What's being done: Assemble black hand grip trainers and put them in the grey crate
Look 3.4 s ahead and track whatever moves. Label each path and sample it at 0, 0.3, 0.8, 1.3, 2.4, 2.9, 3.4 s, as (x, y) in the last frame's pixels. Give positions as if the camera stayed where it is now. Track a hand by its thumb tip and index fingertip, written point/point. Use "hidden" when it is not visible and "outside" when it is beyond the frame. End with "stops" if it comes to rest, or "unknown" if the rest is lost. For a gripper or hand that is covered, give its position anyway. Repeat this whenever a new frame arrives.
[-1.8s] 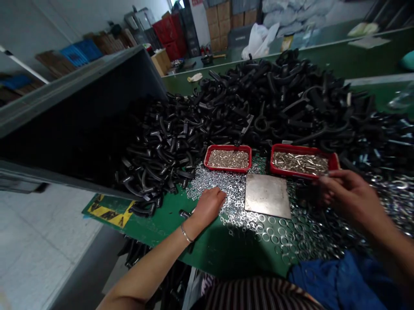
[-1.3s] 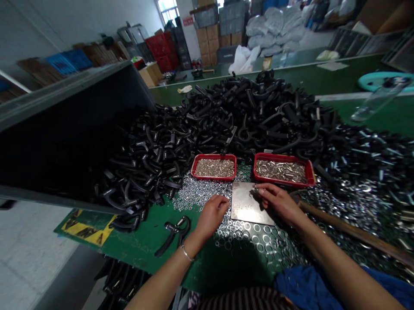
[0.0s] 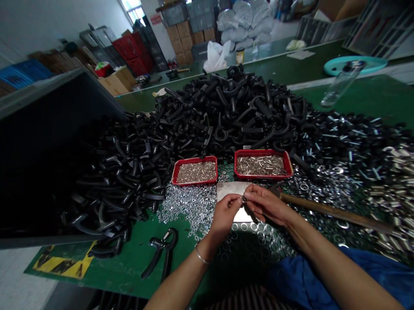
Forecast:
metal spring with adjusting screw: (245, 200) (245, 198) (242, 199) (243, 198) (246, 200) (241, 207) (200, 198)
short black T-shaped grip handle: hidden hidden hidden (147, 195) (228, 204) (238, 220) (207, 216)
left hand: (243, 199)/(244, 199) (242, 201)/(243, 199) (218, 210)/(224, 199) (151, 198)/(154, 192) (231, 205)/(228, 192) (244, 228)/(244, 209) (207, 200)/(212, 204)
right hand: (247, 193)/(248, 196) (247, 192)/(249, 197) (247, 202)/(245, 195) (244, 195)/(247, 190) (249, 197)/(249, 194) (239, 204)/(239, 202) (248, 229)/(248, 233)

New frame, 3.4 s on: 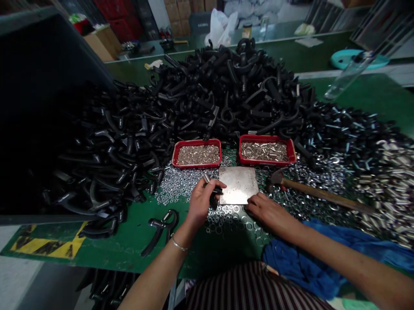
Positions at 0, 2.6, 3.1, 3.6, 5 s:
metal spring with adjusting screw: (207, 179) hidden hidden hidden (248, 176)
short black T-shaped grip handle: (214, 196) hidden hidden (234, 198) hidden
right hand: (251, 211)/(250, 214) (246, 186)/(252, 174) (250, 197)/(247, 189) (249, 186)/(245, 209) (250, 202)/(248, 199)

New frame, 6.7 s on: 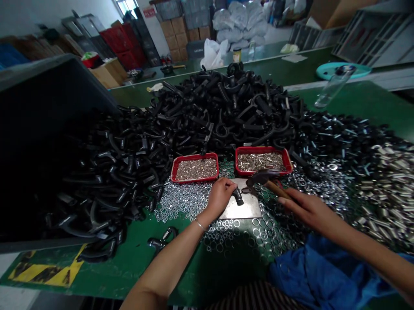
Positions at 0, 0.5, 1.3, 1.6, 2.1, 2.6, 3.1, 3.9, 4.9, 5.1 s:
claw hammer with wooden handle: (285, 195) (278, 196) (269, 200) (281, 207) (288, 210) stops
metal spring with adjusting screw: (246, 190) (247, 193) (247, 194) (247, 195) (244, 186) (254, 179) (247, 192) (248, 197) (243, 192) (243, 192)
short black T-shaped grip handle: (235, 196) (237, 198) (236, 198) (235, 201) (237, 209) (250, 205) (250, 218) (251, 214) (242, 211) (242, 211)
long black hooked grip handle: hidden hidden hidden hidden (204, 146) (168, 151) (233, 212) (236, 202) (229, 201) (229, 201)
left hand: (236, 184)/(235, 187) (246, 197)/(240, 185) (244, 208)/(232, 176) (248, 205)/(226, 183) (209, 148)/(203, 142) (182, 144)/(173, 142) (236, 191)/(239, 197) (239, 199)/(239, 198) (245, 163)/(244, 164) (247, 159)/(246, 163)
right hand: (280, 201)/(279, 204) (273, 201)/(272, 202) (264, 202)/(268, 207) (264, 202)/(257, 196) (246, 186)/(238, 193) (255, 180)/(255, 186) (248, 196)/(252, 202) (248, 202)/(251, 210) (254, 164)/(256, 163) (252, 161)/(254, 161)

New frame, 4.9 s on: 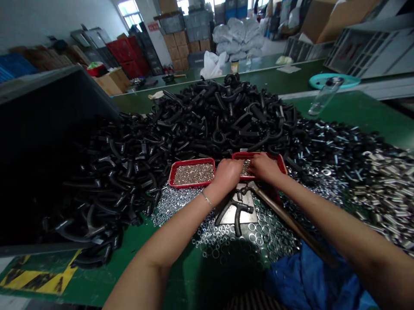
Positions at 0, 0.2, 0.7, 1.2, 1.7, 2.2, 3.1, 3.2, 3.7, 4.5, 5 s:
claw hammer with wooden handle: (282, 214) (282, 214) (282, 214) (282, 214) (282, 214) (285, 213) (282, 228) (292, 230) (299, 239) (297, 227) (297, 227)
red-handled screwdriver: (276, 195) (276, 195) (276, 195) (276, 195) (276, 195) (276, 195) (276, 195) (276, 195) (276, 195) (278, 190) (308, 179)
long black hooked grip handle: (226, 207) (226, 207) (226, 207) (226, 207) (226, 207) (235, 196) (231, 203) (232, 202) (233, 200) (245, 211) (245, 211)
left hand: (240, 168)/(240, 170) (243, 164)/(242, 168) (242, 166)/(242, 171) (231, 169)/(230, 169) (225, 198)/(224, 200) (237, 201)/(236, 202) (240, 216)/(228, 194) (240, 216)/(227, 193) (241, 214)/(231, 192) (235, 216)/(231, 200) (234, 214)/(231, 200)
right hand: (250, 169)/(252, 168) (248, 166)/(250, 167) (256, 158)/(256, 159) (244, 186)/(244, 189) (240, 188)/(242, 188) (271, 204)/(273, 198) (269, 217)/(258, 203) (272, 216)/(265, 202) (285, 220)/(278, 212) (269, 189)/(274, 192) (293, 179)/(301, 173)

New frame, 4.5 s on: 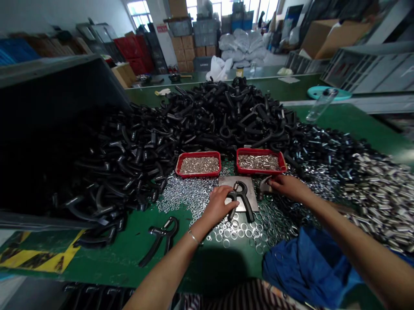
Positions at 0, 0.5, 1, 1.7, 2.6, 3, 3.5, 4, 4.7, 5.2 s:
red-handled screwdriver: (277, 183) (304, 169) (252, 177) (251, 179) (252, 178) (247, 179) (257, 180) (246, 180) (265, 181) (279, 182)
left hand: (238, 203)/(235, 189) (237, 202)/(235, 189) (238, 201)/(235, 188) (238, 200)/(235, 188) (238, 200)/(235, 188) (238, 201)/(235, 188) (238, 201)/(235, 188) (238, 200)/(235, 188) (201, 168)/(203, 168) (191, 164)/(192, 165)
right hand: (270, 181)/(273, 185) (293, 169)/(300, 165) (248, 177)/(250, 177) (246, 180)/(250, 180) (248, 176)/(250, 177) (237, 182)/(243, 179) (251, 181)/(255, 179) (240, 185)/(245, 182) unknown

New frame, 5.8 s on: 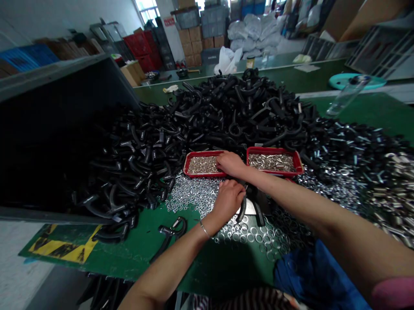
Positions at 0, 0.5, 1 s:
right hand: (219, 165)/(219, 165) (235, 163)/(234, 163) (259, 191)/(260, 193)

